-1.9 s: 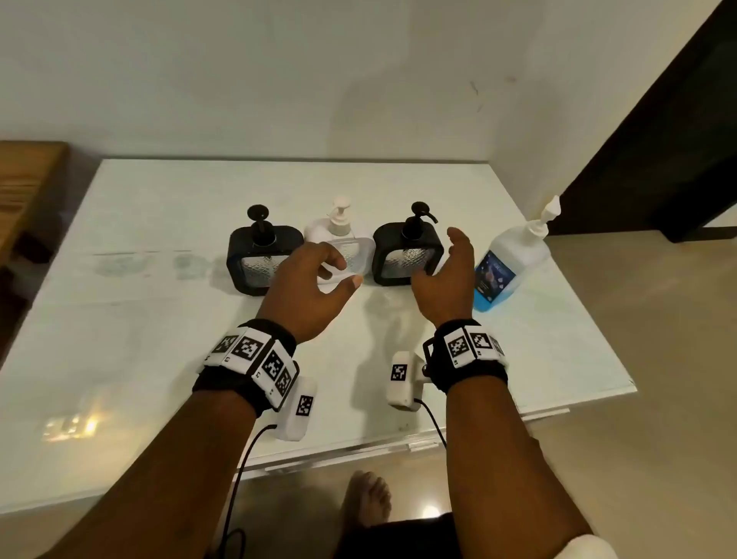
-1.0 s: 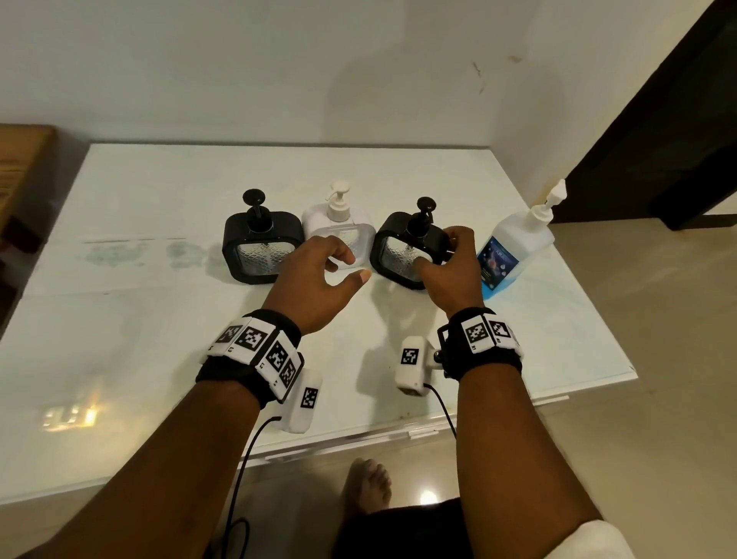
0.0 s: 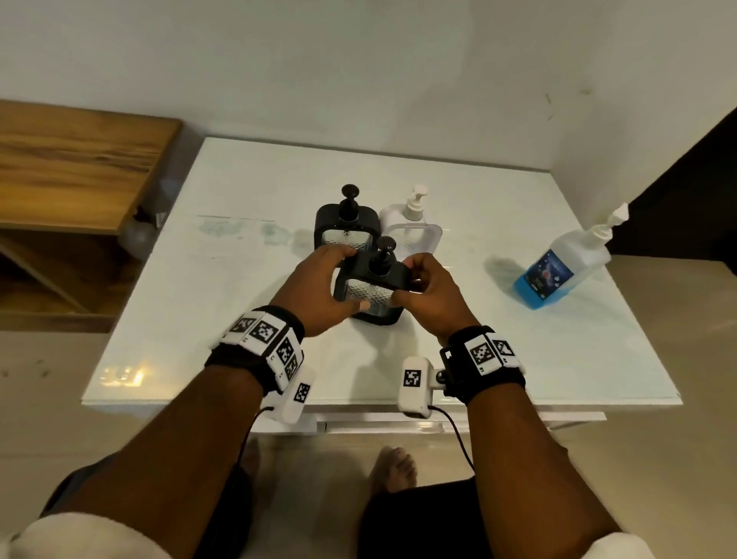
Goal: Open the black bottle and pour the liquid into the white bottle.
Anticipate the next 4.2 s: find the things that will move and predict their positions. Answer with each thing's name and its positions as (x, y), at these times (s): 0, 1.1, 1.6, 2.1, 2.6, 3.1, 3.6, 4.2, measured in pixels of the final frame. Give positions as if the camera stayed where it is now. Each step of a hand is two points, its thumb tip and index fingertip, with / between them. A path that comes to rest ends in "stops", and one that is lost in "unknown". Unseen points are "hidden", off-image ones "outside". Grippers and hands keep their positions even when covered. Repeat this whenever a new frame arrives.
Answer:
black square dispenser bottle: (373, 287) (360, 286) (360, 289) (361, 287) (358, 284) (358, 282) (355, 283) (352, 282)
black pump head: (383, 256) (375, 253) (374, 257) (372, 253) stops
left hand: (366, 303)/(355, 253) (358, 291)/(353, 259) (355, 295)/(356, 260) (360, 296)/(353, 259) (356, 291)/(350, 256) stops
right hand: (391, 301)/(401, 275) (356, 261)/(372, 262) (357, 272)/(366, 259) (354, 267)/(383, 263) (348, 266)/(382, 225) (350, 263)/(392, 223) (358, 259)/(389, 218) (354, 263)/(383, 211)

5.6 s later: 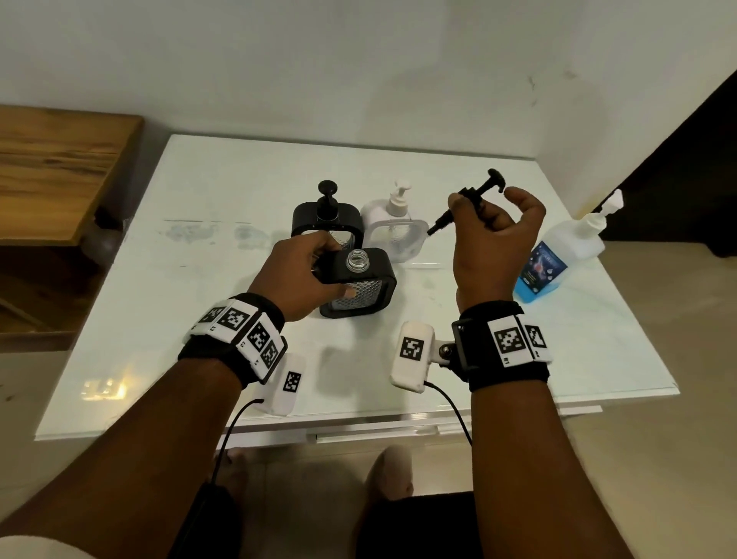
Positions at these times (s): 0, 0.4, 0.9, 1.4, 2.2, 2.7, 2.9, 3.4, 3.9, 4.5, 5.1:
black square dispenser bottle: (356, 281) (358, 282) (359, 282) (363, 281) (424, 284) (425, 285) (415, 283) (340, 285) (300, 289) (308, 297) (316, 297)
black pump head: (469, 199) (451, 245) (432, 265) (414, 275) (426, 273) (433, 271) stops
clear pump bottle of blue liquid: (560, 256) (560, 256) (560, 256) (560, 256) (559, 258) (548, 259) (523, 251) (431, 265) (376, 295) (365, 307) (385, 302)
left hand: (349, 291)/(339, 254) (351, 292)/(342, 256) (353, 291)/(343, 256) (357, 289)/(347, 255) (417, 293)/(409, 258) (419, 294)/(410, 259) (410, 292)/(400, 256) (336, 298)/(317, 267) (296, 299)/(272, 276) (315, 305)/(285, 288) (316, 307)/(289, 285)
right hand: (459, 198)/(503, 194) (444, 236)/(465, 242) (424, 260)/(443, 268) (433, 252)/(446, 263) (533, 259)/(600, 252) (533, 248)/(578, 251) (508, 243)/(555, 236) (415, 270)/(455, 226) (361, 311)/(389, 247) (329, 299)/(397, 239) (355, 307)/(389, 249)

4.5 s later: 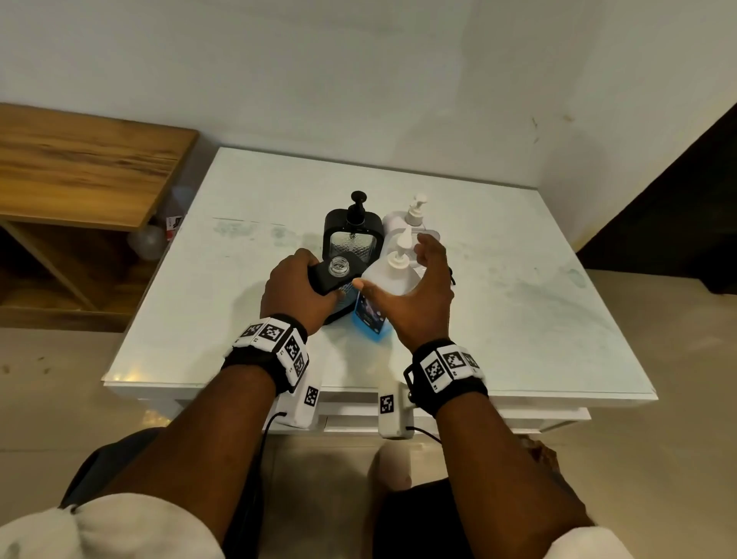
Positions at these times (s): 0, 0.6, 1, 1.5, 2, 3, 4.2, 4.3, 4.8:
black square dispenser bottle: (337, 284) (344, 284) (346, 282) (338, 254) (343, 248) (330, 240) stops
clear pump bottle of blue liquid: (386, 293) (402, 292) (399, 293) (380, 293) (382, 294) (368, 289) stops
left hand: (343, 291)/(319, 275) (343, 293)/(323, 272) (342, 294)/(328, 271) (343, 268)/(323, 249) (351, 263)/(330, 245) (333, 253)/(322, 232) (335, 258)/(324, 236) stops
right hand: (358, 283)/(415, 240) (377, 293)/(408, 248) (372, 286)/(419, 246) (358, 295)/(383, 226) (363, 299)/(378, 220) (344, 276)/(353, 217) (334, 271)/(356, 226) stops

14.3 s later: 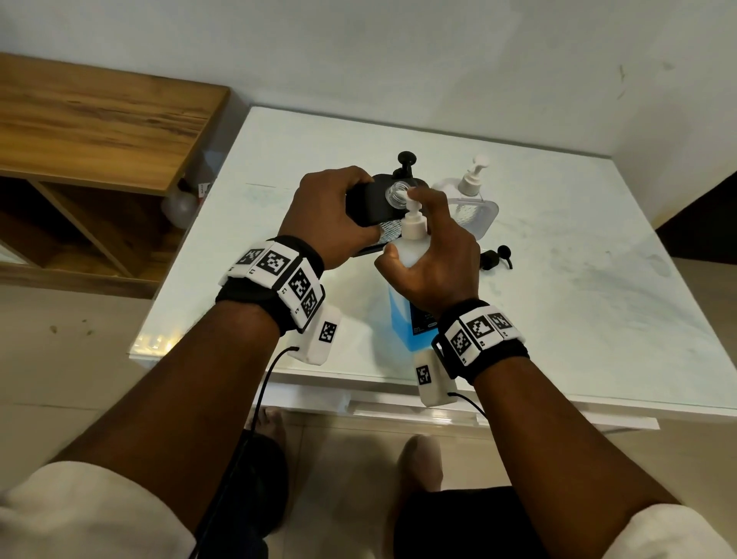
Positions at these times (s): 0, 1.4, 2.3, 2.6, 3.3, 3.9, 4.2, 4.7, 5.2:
right hand: (388, 247)/(413, 194) (390, 249)/(418, 185) (388, 241)/(411, 194) (389, 243)/(415, 185) (387, 235)/(410, 193) (390, 235)/(411, 194) (389, 238)/(412, 185) (392, 237)/(411, 185) (396, 232)/(413, 190)

